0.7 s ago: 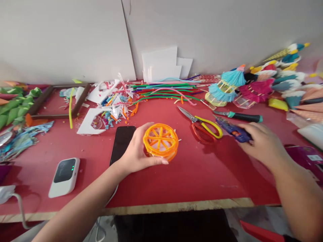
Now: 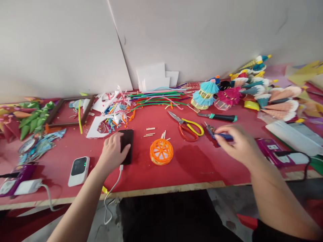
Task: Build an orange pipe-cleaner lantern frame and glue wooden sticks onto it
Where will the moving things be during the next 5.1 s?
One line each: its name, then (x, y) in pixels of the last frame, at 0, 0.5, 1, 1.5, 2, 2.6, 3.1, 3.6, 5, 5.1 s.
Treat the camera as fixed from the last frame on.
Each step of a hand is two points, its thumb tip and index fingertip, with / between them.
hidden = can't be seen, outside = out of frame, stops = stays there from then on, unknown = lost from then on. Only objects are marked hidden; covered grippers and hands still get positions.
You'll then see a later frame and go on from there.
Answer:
black smartphone: (126, 146) (125, 145) (120, 142) (119, 144) (125, 145) (125, 145) (126, 145) (128, 143) stops
short wooden stick: hidden hidden (168, 139) (167, 141) (169, 137) (171, 133) (173, 131) (174, 128) (181, 125) (181, 125)
left hand: (130, 146)/(126, 136) (131, 142)/(123, 140) (109, 133)/(126, 132) (111, 136)/(124, 135) (118, 136)/(129, 138) (122, 136)/(119, 136) (127, 148)/(117, 134) (148, 157)/(143, 133) (144, 142)/(134, 126) unknown
right hand: (217, 136)/(215, 136) (169, 136)/(166, 139) (171, 134)/(169, 136) (171, 136)/(169, 136) (167, 139)/(166, 142) (173, 131)/(170, 132) (175, 131)/(173, 131) (175, 130)/(173, 126) (178, 126)/(179, 126) (178, 127)/(178, 125)

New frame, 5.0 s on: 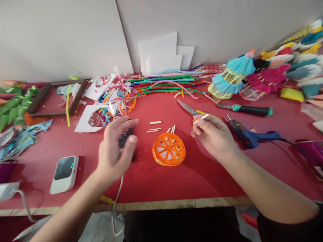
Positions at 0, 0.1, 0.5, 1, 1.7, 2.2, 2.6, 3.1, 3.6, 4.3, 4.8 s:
short wooden stick: (201, 119) (200, 119) (198, 120) (196, 121) (197, 121) (198, 121) (199, 120) (197, 121) (190, 140) (184, 146) (184, 146)
right hand: (197, 121)/(196, 120) (196, 121)/(195, 119) (195, 121)/(196, 123) (193, 122)/(194, 122) (194, 123)/(196, 123) (196, 122)/(197, 123) (197, 121)/(199, 123) (195, 122)/(198, 116) (191, 141)/(194, 137) (185, 147)/(184, 147) (185, 148)/(185, 147)

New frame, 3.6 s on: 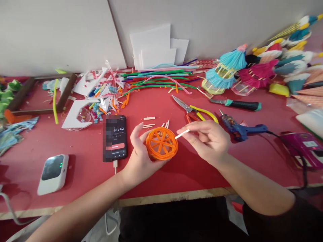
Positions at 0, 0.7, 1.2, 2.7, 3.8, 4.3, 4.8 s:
short wooden stick: (182, 134) (176, 141) (176, 141) (177, 143) (174, 142) stops
left hand: (170, 156)/(147, 123) (172, 159)/(149, 126) (169, 157)/(151, 127) stops
right hand: (183, 135)/(186, 131) (177, 142)/(176, 141) (177, 143)/(177, 141) (180, 145)/(177, 145) (175, 143)/(171, 143) (176, 145)/(171, 141) (176, 144)/(172, 144)

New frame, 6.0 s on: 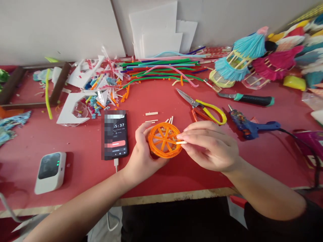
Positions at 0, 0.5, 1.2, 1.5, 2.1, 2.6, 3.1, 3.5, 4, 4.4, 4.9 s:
orange pipe-cleaner lantern frame: (165, 141) (165, 141) (165, 140) (165, 140) (166, 141) (166, 141) (166, 141) (165, 139) (168, 154) (166, 156) (166, 159)
short wooden stick: (181, 143) (180, 141) (179, 142) (179, 142) (182, 141) (182, 140) (180, 141) (180, 138) (176, 142) (175, 144) (172, 144)
left hand: (172, 155)/(154, 126) (171, 154)/(154, 126) (172, 154)/(155, 126) (175, 157)/(155, 125) (133, 136)/(113, 105) (130, 127)/(119, 103) (136, 136)/(141, 111) (169, 165)/(171, 118) (162, 153)/(168, 131) (163, 141)/(166, 137) (165, 144)/(169, 143)
right hand: (184, 143)/(181, 143) (185, 143)/(180, 142) (183, 142)/(180, 146) (182, 142)/(178, 142) (183, 141)/(181, 139) (184, 139)/(183, 138) (182, 141)/(181, 141) (181, 140)/(181, 139) (180, 142)/(175, 145) (177, 146)/(175, 147) (176, 146)/(172, 148)

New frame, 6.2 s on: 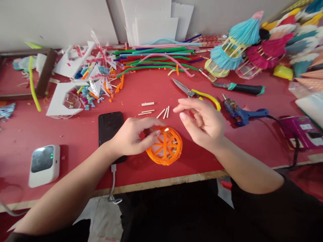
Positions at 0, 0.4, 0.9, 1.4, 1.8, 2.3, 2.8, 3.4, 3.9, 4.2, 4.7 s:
blue hot glue gun: (238, 113) (238, 113) (237, 113) (263, 124) (223, 131) (220, 137) (221, 137) (194, 118) (196, 128) stops
short wooden stick: (166, 130) (164, 132) (160, 129) (160, 125) (160, 125) (160, 124) (160, 124) (160, 122) (158, 125) (161, 125) (162, 127)
short wooden stick: (168, 112) (168, 112) (168, 112) (168, 112) (168, 112) (168, 112) (168, 112) (168, 112) (168, 113) (165, 113) (180, 100)
left hand: (158, 134)/(166, 129) (161, 137)/(164, 129) (160, 132)/(161, 129) (158, 130)/(160, 130) (158, 131)/(158, 131) (159, 131)/(157, 134) (158, 131)/(157, 134) (159, 129)/(159, 129) (156, 129)/(160, 120) (159, 129)/(165, 124) (159, 130)/(166, 127)
right hand: (183, 118)/(177, 103) (180, 109)/(171, 105) (252, 119)/(242, 107) (240, 125)/(238, 118) (221, 138)/(219, 139) (219, 141)/(214, 140) (221, 140)/(216, 140) (208, 129)/(199, 112) (173, 110)/(168, 115) (172, 108)/(169, 112) (180, 106)/(174, 99)

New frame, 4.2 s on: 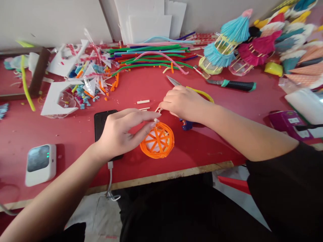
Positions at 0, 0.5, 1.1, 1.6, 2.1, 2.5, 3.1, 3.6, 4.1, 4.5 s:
short wooden stick: (160, 110) (173, 97) (176, 112) (167, 122) (166, 127) (165, 126) (164, 127) (166, 125) (166, 123) (165, 126)
left hand: (153, 126)/(159, 120) (153, 126)/(160, 123) (153, 126)/(159, 121) (153, 126)/(158, 122) (153, 125)/(159, 121) (154, 125)/(159, 121) (154, 128)/(161, 125) stops
right hand: (167, 106)/(164, 110) (173, 102)/(168, 96) (170, 121)/(168, 118) (169, 125)/(164, 119) (167, 129)/(163, 127) (168, 128)/(162, 127) (168, 127)/(162, 130) (171, 127)/(163, 123) (169, 125)/(162, 122) (169, 127)/(161, 127)

